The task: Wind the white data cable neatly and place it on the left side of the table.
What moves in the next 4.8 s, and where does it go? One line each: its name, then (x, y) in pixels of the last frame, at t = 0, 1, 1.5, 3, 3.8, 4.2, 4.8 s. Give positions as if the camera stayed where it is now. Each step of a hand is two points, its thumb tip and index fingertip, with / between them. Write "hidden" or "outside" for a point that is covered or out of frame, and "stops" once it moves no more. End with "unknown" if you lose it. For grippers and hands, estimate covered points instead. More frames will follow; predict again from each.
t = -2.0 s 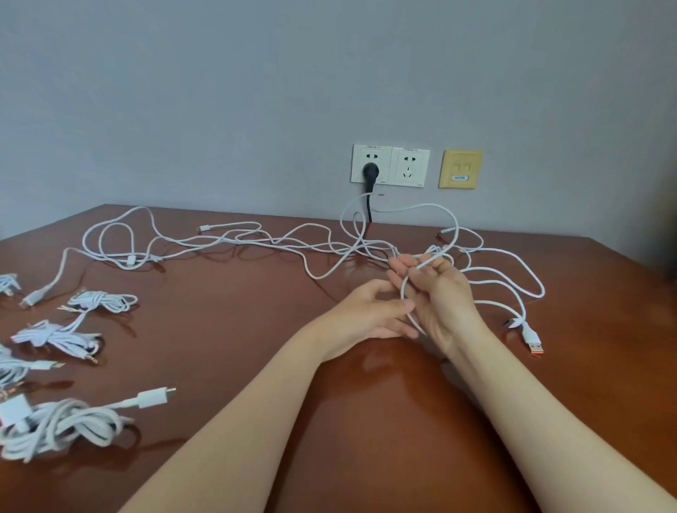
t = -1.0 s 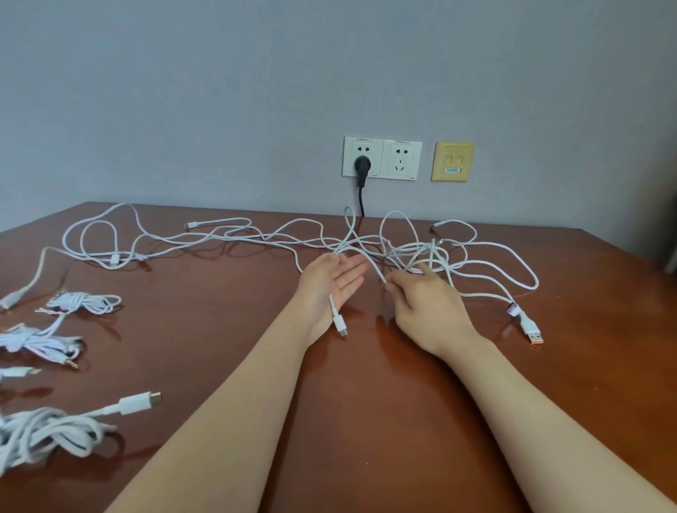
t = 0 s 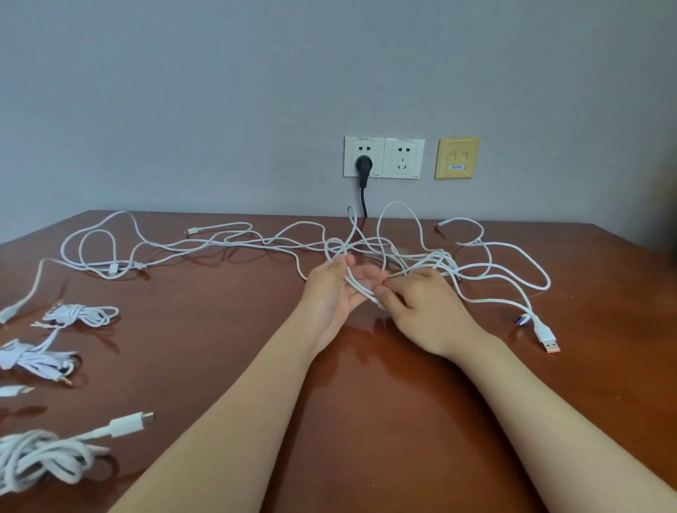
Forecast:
white data cable with purple USB insert: (365, 280) (387, 293) (399, 287) (375, 274) (351, 280) (347, 281) (379, 302)
left hand: (346, 259)/(357, 261) (389, 273)/(397, 305) (399, 291)/(405, 304) (378, 272)/(396, 278) (345, 253)/(349, 251) (341, 255)/(350, 257) (373, 242)/(391, 285)
right hand: (372, 284)/(393, 311) (386, 287)/(391, 278) (418, 245)/(419, 282) (387, 296)/(387, 301) (378, 283)/(391, 291) (376, 299)/(388, 305) (378, 280)/(382, 276)

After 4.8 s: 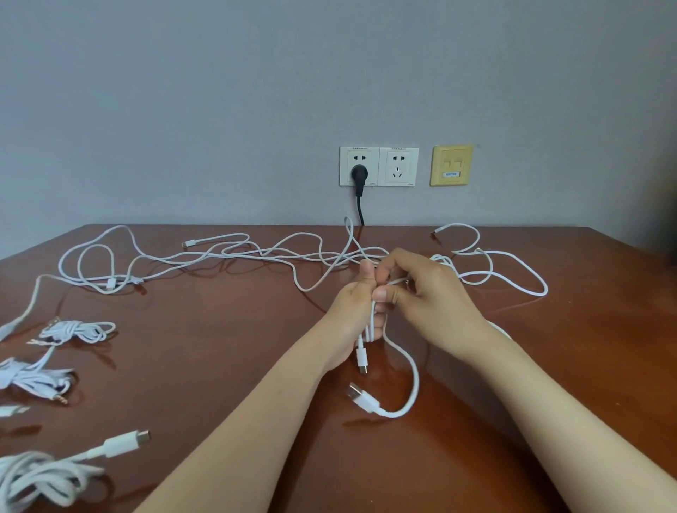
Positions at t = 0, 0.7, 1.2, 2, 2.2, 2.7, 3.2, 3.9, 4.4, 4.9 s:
white data cable with purple USB insert: (376, 312) (386, 299) (353, 281) (352, 283) (347, 283) (326, 299) (341, 302) (380, 316) (383, 304) (359, 290)
left hand: (368, 252)/(387, 295) (397, 275)/(399, 302) (351, 260)/(360, 282) (373, 263)/(366, 295) (360, 260)/(357, 291) (315, 253)/(320, 267) (355, 262)/(357, 279) (436, 309)/(410, 327) (399, 290)/(406, 307) (365, 267)/(374, 288)
right hand: (374, 290)/(378, 286) (419, 252)/(423, 263) (389, 267)/(389, 281) (361, 301)/(368, 317) (354, 302)/(367, 318) (355, 301)/(393, 323) (365, 307)/(374, 308) (386, 290)/(394, 277) (400, 271)/(397, 273) (385, 285)/(376, 308)

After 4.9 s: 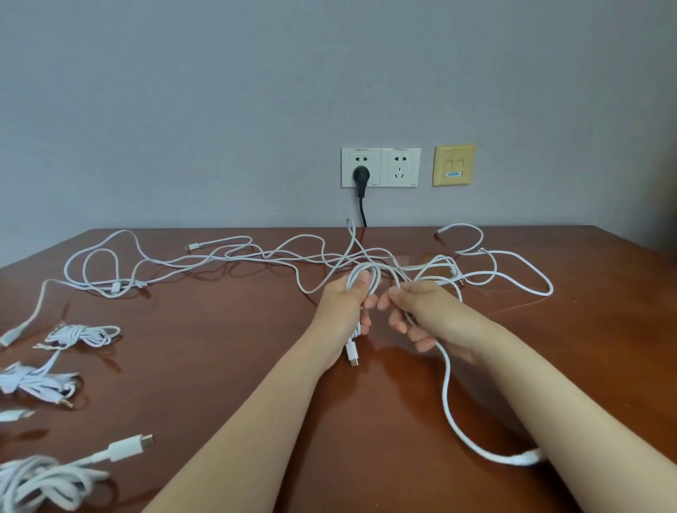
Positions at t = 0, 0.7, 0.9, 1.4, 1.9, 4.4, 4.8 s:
white data cable with purple USB insert: (362, 292) (375, 299) (367, 293) (347, 289) (377, 319) (414, 322) (425, 312)
left hand: (367, 269)/(377, 289) (397, 289)/(400, 305) (386, 278)/(390, 293) (368, 273)/(362, 287) (398, 322)/(389, 329) (420, 306)/(423, 332) (439, 314)/(432, 323)
right hand: (388, 286)/(379, 309) (388, 316)/(390, 348) (378, 302)/(401, 353) (400, 292)/(394, 298) (375, 294)/(381, 292) (438, 263)/(434, 266) (432, 259)/(437, 292)

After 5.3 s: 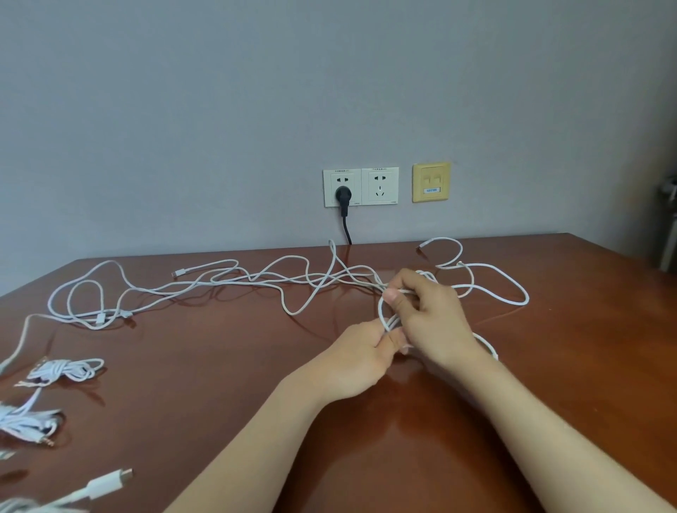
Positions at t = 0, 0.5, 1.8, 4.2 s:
white data cable with purple USB insert: (391, 319) (430, 336) (352, 309) (359, 298)
left hand: (407, 322)/(402, 349) (435, 330)/(429, 355) (354, 296)/(355, 301) (354, 290)/(358, 275)
right hand: (386, 287)/(392, 303) (391, 292)/(406, 315) (364, 307)/(350, 300) (352, 317)/(360, 328)

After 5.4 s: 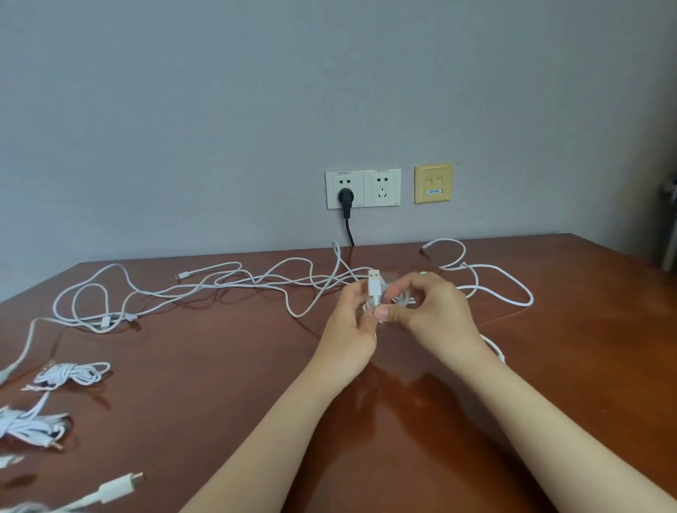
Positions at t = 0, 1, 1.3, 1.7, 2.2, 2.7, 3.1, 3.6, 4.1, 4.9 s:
white data cable with purple USB insert: (379, 301) (372, 317) (370, 316) (374, 314) (385, 312) (388, 320) (380, 315) (375, 316) (347, 322) (309, 368)
left hand: (379, 304)/(384, 279) (357, 346)/(374, 318) (369, 339)/(375, 309) (380, 327)/(374, 299) (389, 320)/(385, 293) (390, 323)/(390, 280) (380, 319)/(377, 280) (372, 327)/(370, 300) (338, 324)/(327, 315) (275, 354)/(267, 346)
right hand: (370, 311)/(385, 298) (353, 310)/(358, 322) (360, 301)/(376, 325) (370, 302)/(385, 318) (379, 294)/(391, 316) (381, 287)/(402, 298) (374, 291)/(382, 315) (366, 301)/(383, 312) (352, 339)/(358, 292) (320, 383)/(316, 366)

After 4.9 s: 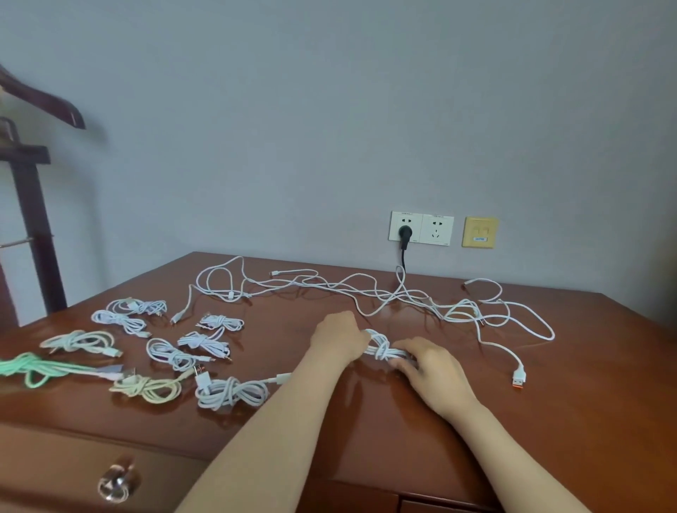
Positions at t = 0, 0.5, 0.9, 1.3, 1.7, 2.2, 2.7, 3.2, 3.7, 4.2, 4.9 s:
white data cable with purple USB insert: (381, 347) (313, 339) (278, 352) (277, 358) stops
long white data cable: (376, 296) (376, 296) (376, 296) (376, 296) (376, 296) (376, 296) (401, 312) (417, 321) (444, 312) (444, 316) (450, 310)
left hand: (362, 331)/(352, 328) (301, 341)/(316, 327) (265, 352)/(285, 343) (260, 334)/(292, 332) (345, 347)/(349, 331) (385, 334)/(364, 305) (408, 336)/(410, 330) (389, 321)/(394, 295) (390, 319)/(401, 323) (403, 332)/(428, 313) (392, 291)/(375, 269)
right hand: (390, 355)/(387, 345) (324, 350)/(318, 341) (285, 360)/(284, 355) (320, 340)/(316, 337) (395, 344)/(384, 324) (412, 337)/(399, 311) (422, 324)/(409, 303) (420, 329)/(427, 315) (460, 325)/(449, 324) (413, 316)/(419, 318) (439, 309)/(438, 314)

